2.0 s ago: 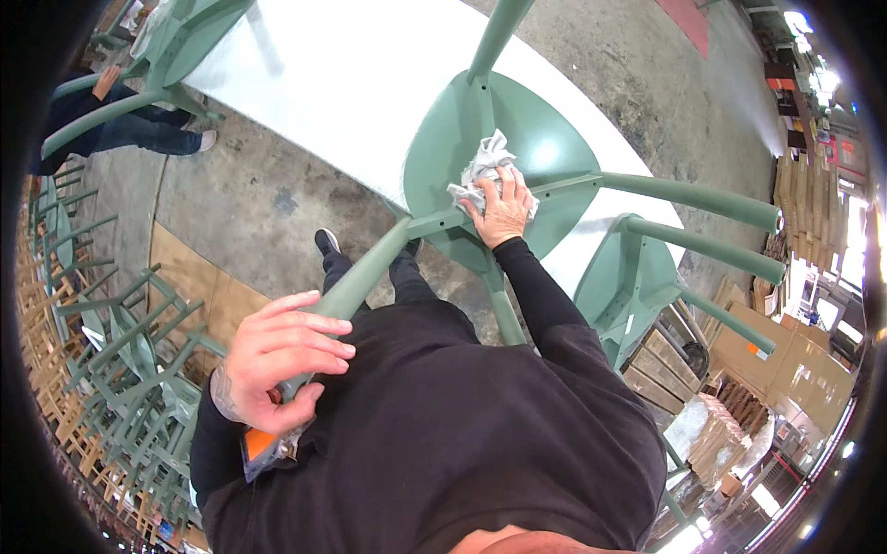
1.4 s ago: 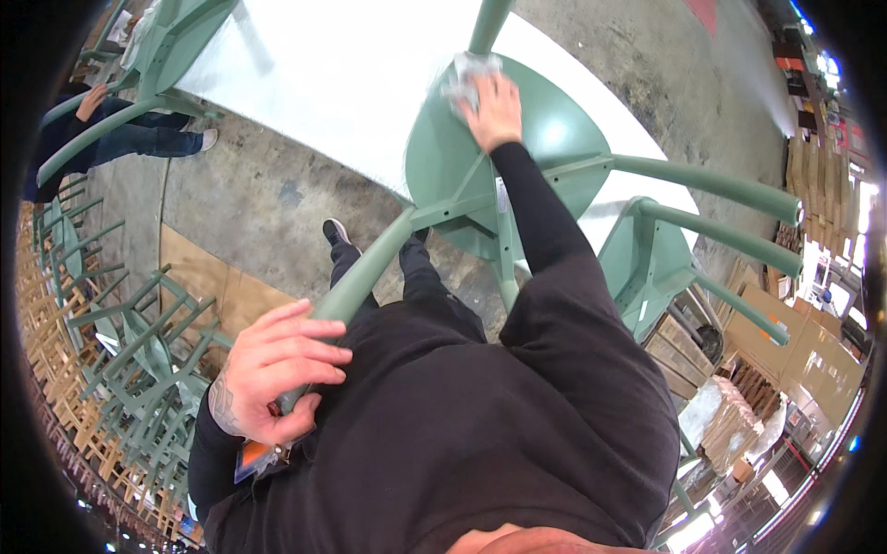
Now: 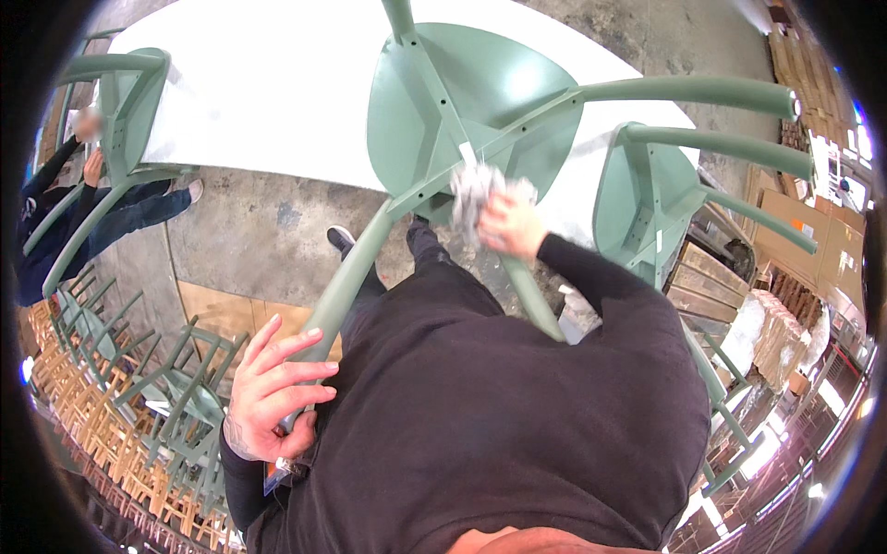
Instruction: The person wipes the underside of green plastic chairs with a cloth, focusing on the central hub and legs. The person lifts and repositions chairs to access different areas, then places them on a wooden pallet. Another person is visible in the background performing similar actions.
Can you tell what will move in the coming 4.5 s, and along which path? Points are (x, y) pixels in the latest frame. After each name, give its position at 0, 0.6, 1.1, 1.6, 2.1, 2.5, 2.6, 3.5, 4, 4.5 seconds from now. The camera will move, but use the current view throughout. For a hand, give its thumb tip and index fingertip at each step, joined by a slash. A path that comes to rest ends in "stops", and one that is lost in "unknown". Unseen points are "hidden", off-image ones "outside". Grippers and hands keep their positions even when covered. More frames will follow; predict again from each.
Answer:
light gray cloth: (480, 194) (495, 127) (467, 136) (400, 195) (379, 208) (464, 301) (526, 292) (485, 236) (493, 305) (553, 68)
green plastic chair: (468, 138) (485, 140) (467, 146) (404, 200) (396, 244) (425, 256) (429, 258) (499, 202) (487, 213) (480, 192)
left hand: (299, 414)/(325, 397) (301, 411)/(316, 397) (302, 410)/(327, 398) (307, 399)/(331, 396) (315, 393)/(332, 392) (303, 391)/(327, 394) (301, 391)/(327, 395) (288, 398)/(303, 378) (293, 392)/(316, 384) (305, 395)/(325, 392)
right hand: (480, 230)/(477, 215) (504, 142)/(505, 121) (447, 186)/(446, 165) (411, 241)/(391, 215) (388, 196)/(375, 181) (480, 275)/(479, 271) (555, 285)/(552, 273) (497, 246)/(489, 235) (494, 276)/(486, 278) (548, 63)/(559, 50)

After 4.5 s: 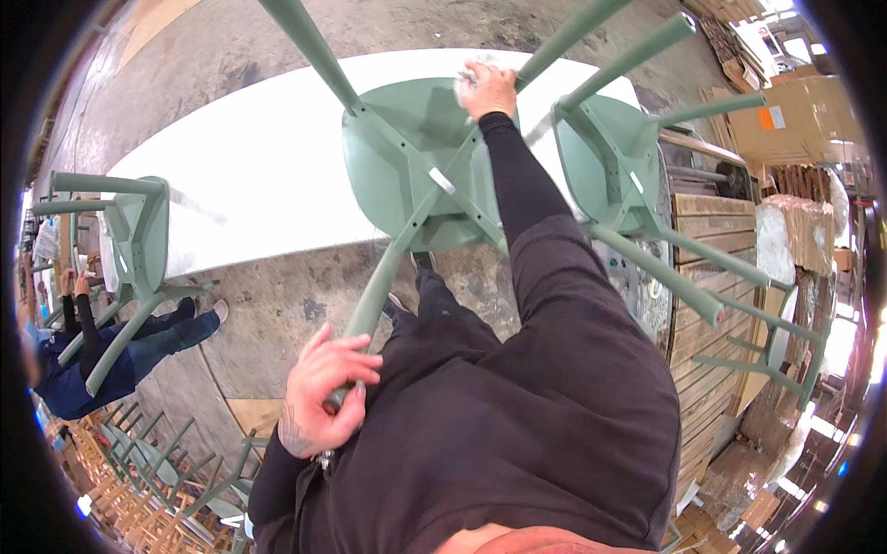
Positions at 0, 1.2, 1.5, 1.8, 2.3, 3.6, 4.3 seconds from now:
light gray cloth: (471, 83) (376, 117) (344, 149) (355, 166) (351, 132) (389, 200) (392, 237)
green plastic chair: (438, 172) (407, 142) (397, 153) (354, 168) (330, 189) (334, 190) (322, 197)
left hand: (353, 394)/(370, 383) (349, 401)/(364, 375) (351, 397)/(368, 375) (368, 393)/(379, 369) (378, 398)/(382, 380) (381, 407)/(376, 381) (378, 398)/(375, 380)
right hand: (465, 81)/(469, 67) (355, 120)/(364, 104) (347, 144)/(332, 131) (377, 192)/(357, 179) (360, 148)/(359, 127) (399, 228)/(407, 212) (390, 235)/(393, 220)

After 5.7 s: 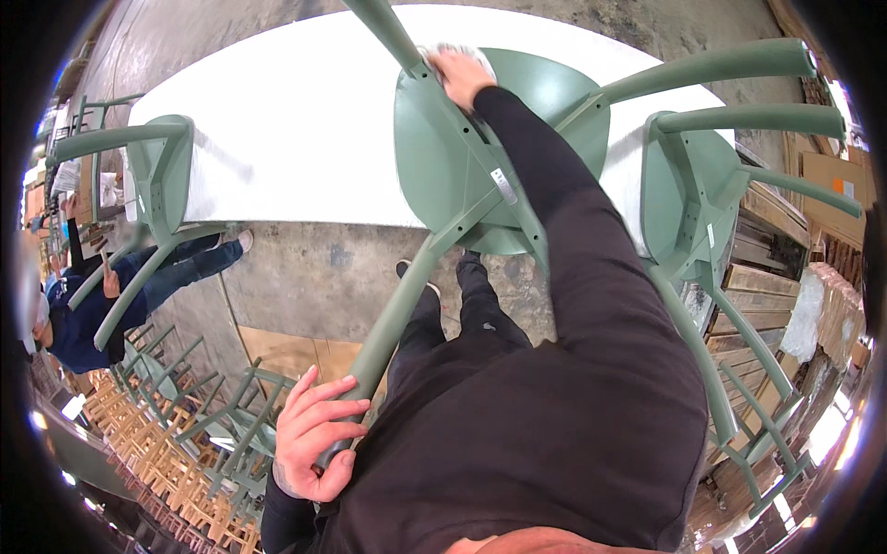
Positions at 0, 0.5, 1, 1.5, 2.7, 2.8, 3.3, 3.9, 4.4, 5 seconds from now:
light gray cloth: (467, 58) (460, 54) (466, 64) (552, 72) (453, 87) (478, 106) (451, 76) (574, 114) (583, 128) (570, 149)
green plastic chair: (496, 169) (502, 164) (507, 163) (508, 166) (519, 180) (521, 174) (514, 168) (526, 173) stops
right hand: (442, 74)/(424, 59) (437, 66)/(417, 42) (450, 91)/(429, 64) (559, 72)/(580, 53) (458, 109)/(476, 101) (495, 131)/(502, 121) (454, 82)/(466, 80) (566, 131)/(591, 122) (593, 124)/(622, 120) (560, 162)/(570, 149)

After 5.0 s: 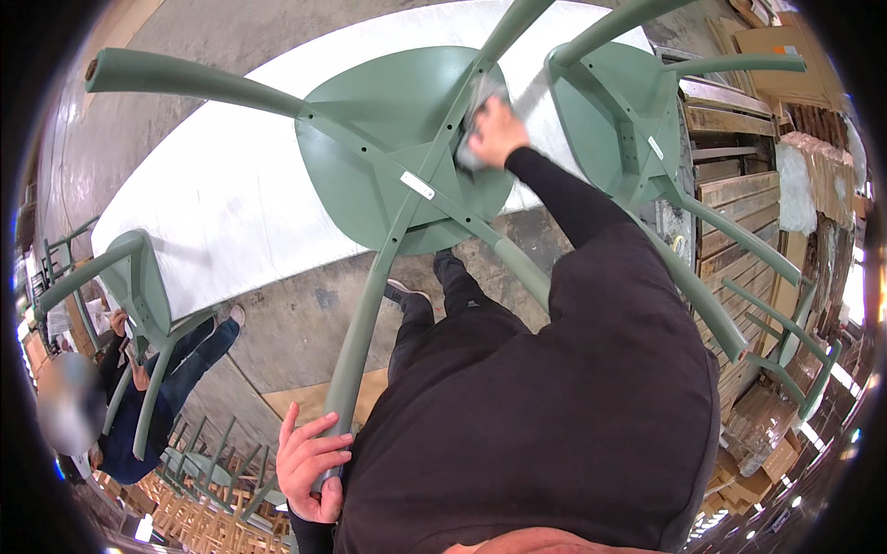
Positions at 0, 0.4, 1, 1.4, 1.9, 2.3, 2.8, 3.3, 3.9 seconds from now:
light gray cloth: (480, 122) (487, 97) (482, 196) (468, 160) (490, 106) (509, 133) (516, 205) (487, 200) (508, 195)
green plastic chair: (413, 172) (414, 174) (407, 178) (414, 173) (411, 175) (404, 176) (399, 183) (400, 179) (384, 210)
right hand: (473, 138)/(480, 122) (484, 89)/(490, 86) (493, 197)/(481, 191) (474, 173)/(466, 154) (490, 111)/(501, 92) (513, 137)/(511, 119) (535, 188)/(522, 182) (506, 204)/(492, 188) (519, 193)/(508, 173)

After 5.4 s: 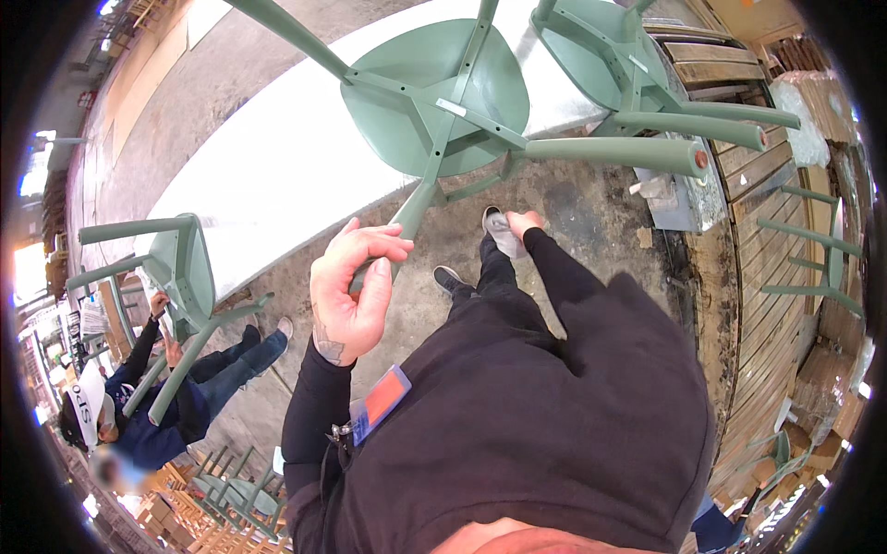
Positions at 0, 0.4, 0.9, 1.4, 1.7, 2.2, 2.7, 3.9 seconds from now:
light gray cloth: (504, 235) (440, 135) (430, 173) (445, 149) (437, 179) (457, 162) (482, 170) (461, 58)
green plastic chair: (446, 107) (466, 97) (466, 90) (471, 92) (480, 91) (479, 90) (475, 91) (414, 75)
left hand: (377, 267)/(398, 256) (373, 267)/(393, 269) (372, 270)/(392, 270) (370, 268)/(392, 269) (370, 266)/(390, 267) (372, 268)/(387, 269) (371, 268)/(388, 268) (389, 301)/(403, 283)
right hand: (505, 209)/(517, 210) (465, 119)/(458, 126) (446, 133)/(443, 141) (444, 141)/(438, 147) (435, 160)/(436, 162) (464, 169)/(468, 146) (487, 169)/(500, 151) (455, 74)/(466, 57)

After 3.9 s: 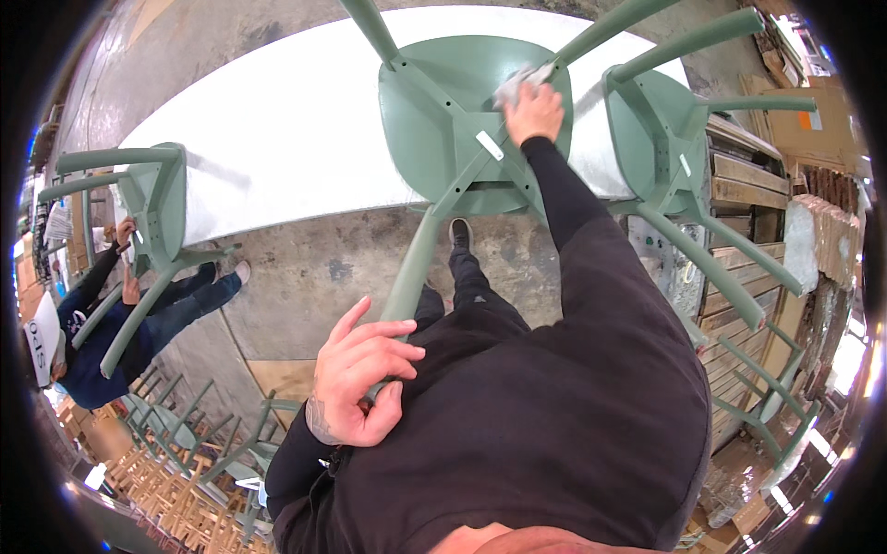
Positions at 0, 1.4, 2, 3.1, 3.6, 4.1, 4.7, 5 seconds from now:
light gray cloth: (520, 87) (396, 64) (399, 71) (436, 87) (436, 87) (436, 87) (409, 44) (441, 71)
green plastic chair: (481, 138) (426, 129) (439, 119) hidden (445, 119) (449, 117) (461, 110) (459, 105)
left hand: (383, 388)/(402, 379) (401, 399)/(417, 382) (396, 403)/(414, 383) unknown
right hand: (507, 104)/(526, 92) (409, 81)/(408, 53) (410, 87)/(413, 58) (401, 52)/(405, 52) (398, 50)/(402, 53) (423, 27)/(429, 41) (398, 49)/(402, 41) (409, 53)/(419, 51)

